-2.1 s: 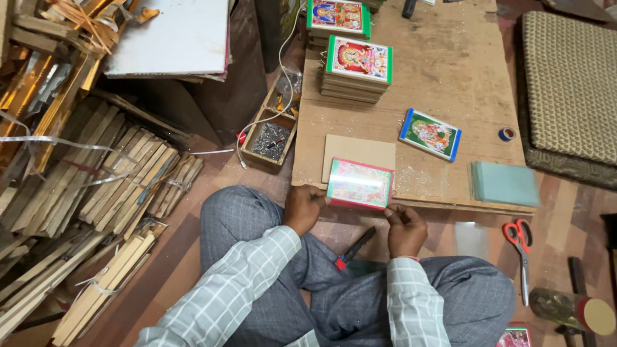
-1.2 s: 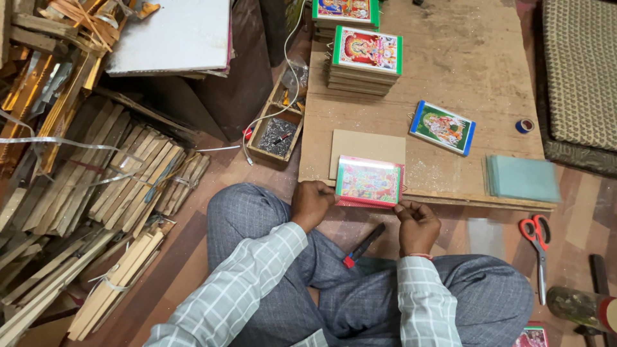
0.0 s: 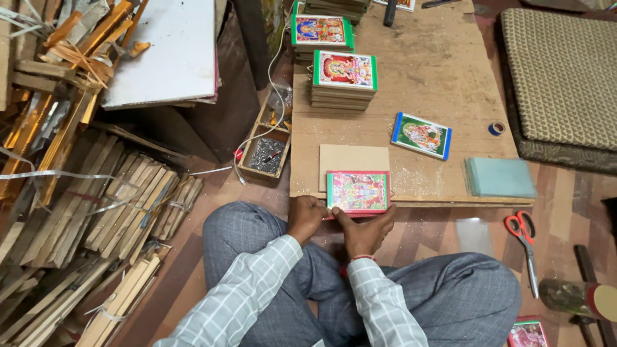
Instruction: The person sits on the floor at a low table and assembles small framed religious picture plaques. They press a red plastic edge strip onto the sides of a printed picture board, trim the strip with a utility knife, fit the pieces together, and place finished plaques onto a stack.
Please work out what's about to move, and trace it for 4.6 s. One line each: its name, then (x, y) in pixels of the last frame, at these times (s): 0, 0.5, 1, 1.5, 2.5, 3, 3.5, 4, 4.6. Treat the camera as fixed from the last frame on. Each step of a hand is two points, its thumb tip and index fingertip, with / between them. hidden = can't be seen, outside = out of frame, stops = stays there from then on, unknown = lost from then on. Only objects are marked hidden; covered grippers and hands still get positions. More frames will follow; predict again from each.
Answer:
red-edged picture plaque: (358, 192) (365, 193) (366, 167) (366, 175) (367, 178) (357, 173) (350, 173) (359, 173) (361, 183)
left hand: (329, 210)/(327, 212) (338, 214)/(338, 215) (340, 163)/(329, 147) (348, 158)/(346, 157) (353, 158)/(349, 161) (348, 150)/(347, 157) (339, 167)/(338, 159) (340, 169)/(339, 161) (364, 243)/(373, 226)
right hand: (335, 209)/(396, 206) (355, 207)/(357, 207) (390, 181)/(390, 173) (386, 183)/(384, 176) (391, 167)/(391, 173) (368, 174)/(363, 162) (361, 176)/(362, 166) (390, 179)/(384, 172) (376, 198)/(371, 197)

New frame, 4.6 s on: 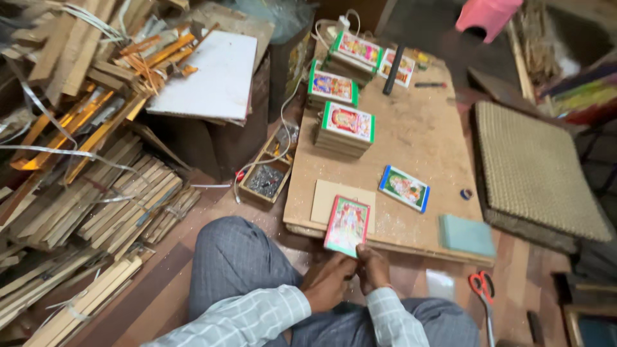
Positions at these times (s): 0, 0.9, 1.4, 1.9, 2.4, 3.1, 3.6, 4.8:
black utility knife with red end: (337, 289) (337, 289) (337, 289) (337, 289) (337, 289) (337, 289) (337, 289) (367, 280)
left hand: (343, 284)/(353, 268) (335, 270)/(329, 268) (316, 251)/(304, 249) (320, 253)/(318, 248) (321, 249)/(319, 252) (320, 252)/(317, 252) (323, 254)/(319, 258) (332, 251)/(333, 252)
right hand: (358, 243)/(353, 242) (349, 245)/(347, 244) (355, 245)/(350, 247) (352, 264)/(357, 258) (355, 263)/(359, 260) (355, 262)/(359, 258) (351, 254)/(363, 248) (368, 277)/(384, 272)

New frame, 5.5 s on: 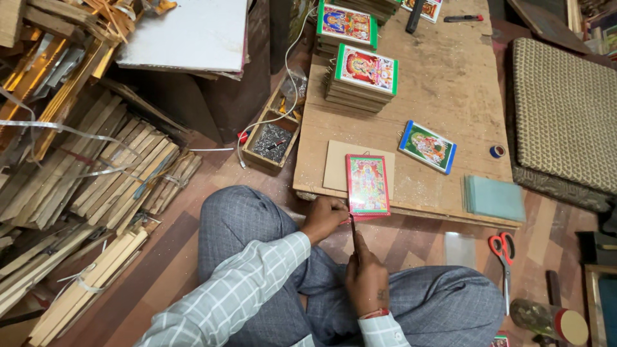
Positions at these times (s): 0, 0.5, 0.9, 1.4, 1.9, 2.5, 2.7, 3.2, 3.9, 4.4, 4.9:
red-edged picture plaque: (367, 185) (367, 185) (367, 185) (364, 185) (370, 181) (373, 173) (369, 164) (363, 172) (365, 174) (365, 176) (361, 171)
black utility knife with red end: (356, 239) (353, 237) (347, 251) (339, 271) stops
red tape roll: hidden hidden (323, 176) hidden hidden (310, 147) stops
left hand: (346, 213)/(346, 214) (344, 212)/(346, 213) (329, 181)/(322, 158) (316, 155)/(311, 129) (322, 157)/(320, 145) (328, 165)/(337, 167) (337, 149)/(335, 138) (355, 159)/(356, 159) (362, 154)/(357, 161) (361, 168)/(368, 159) (353, 166)/(352, 159)
right hand: (355, 256)/(360, 230) (350, 258)/(353, 229) (356, 222)/(362, 213) (347, 214)/(371, 207) (364, 204)/(365, 201) (406, 191)/(405, 185) (392, 176)/(394, 166) (388, 168)/(384, 166) (385, 179)/(395, 167) (375, 173)/(377, 166) (368, 162)/(389, 155)

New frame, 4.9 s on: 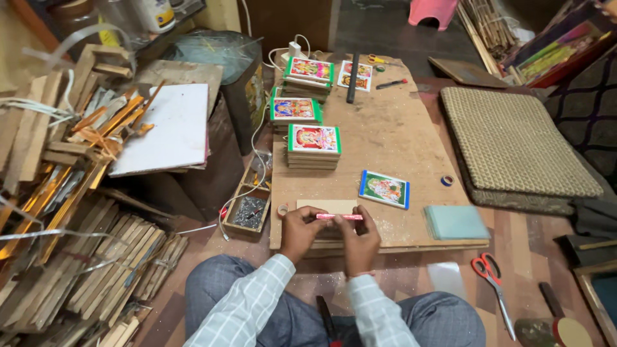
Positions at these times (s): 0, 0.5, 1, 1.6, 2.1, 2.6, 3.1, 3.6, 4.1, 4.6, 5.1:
red-edged picture plaque: (336, 225) (336, 229) (337, 260) (363, 267) (422, 296) outside outside outside outside outside hidden
left hand: (327, 221)/(326, 215) (326, 227)/(327, 221) (338, 212)/(336, 220) (329, 276)/(334, 278) (371, 294)/(374, 286) outside outside outside outside (353, 293)/(355, 273) (348, 220)/(340, 207)
right hand: (337, 215)/(356, 205) (362, 210)/(353, 212) (376, 228)/(363, 228) (401, 245)/(391, 245) (470, 321)/(456, 314) outside outside outside outside (425, 246)/(431, 236) (393, 220)/(414, 212)

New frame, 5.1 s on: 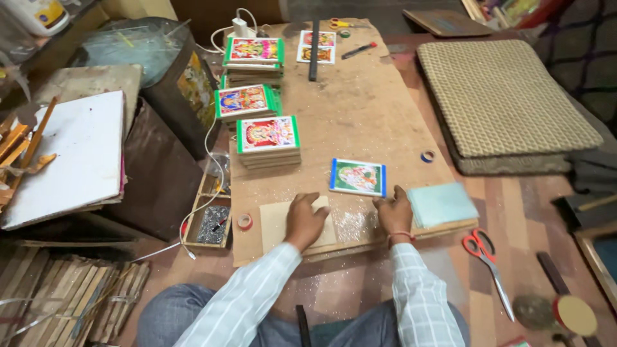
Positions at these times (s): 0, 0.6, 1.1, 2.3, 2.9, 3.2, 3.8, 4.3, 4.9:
blue-edged picture plaque: (358, 177) (356, 180) (310, 224) (305, 237) stops
red tape roll: (244, 222) (244, 222) (244, 222) (290, 237) (308, 270) (304, 276) (270, 273) hidden hidden
left hand: (327, 208)/(317, 195) (323, 187)/(327, 184) (282, 241)/(287, 227) (294, 239)/(290, 232) (312, 271)/(309, 264) (320, 278)/(311, 277) (296, 268)/(278, 276) (292, 267)/(289, 266) (293, 267)/(290, 266)
right hand: (377, 199)/(398, 187) (382, 201)/(390, 186) (350, 244)/(351, 221) (353, 254)/(351, 242) (330, 263)/(328, 259) (325, 268)/(325, 267) (360, 251)/(363, 253) stops

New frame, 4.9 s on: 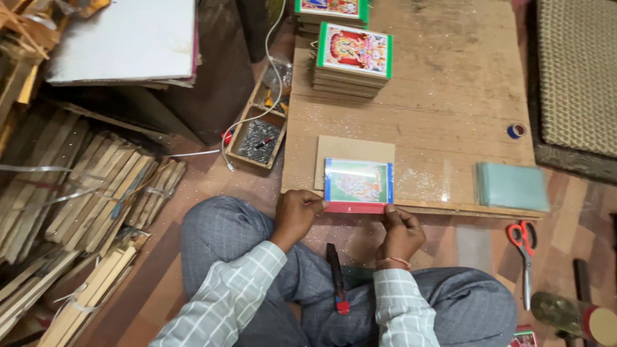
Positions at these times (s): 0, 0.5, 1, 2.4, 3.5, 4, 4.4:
blue-edged picture plaque: (359, 184) (359, 184) (360, 184) (363, 183) (369, 185) (370, 163) (363, 166)
left hand: (325, 203)/(321, 201) (326, 201)/(322, 201) (326, 199)/(321, 200) (336, 196)/(332, 199) (344, 200)/(340, 208) (358, 153)/(347, 125) (362, 148)/(356, 139)
right hand: (391, 206)/(393, 209) (391, 206)/(393, 209) (390, 205)/(396, 201) (395, 208)/(407, 195) (361, 194)/(365, 197) (398, 168)/(398, 162) (387, 166)/(386, 160)

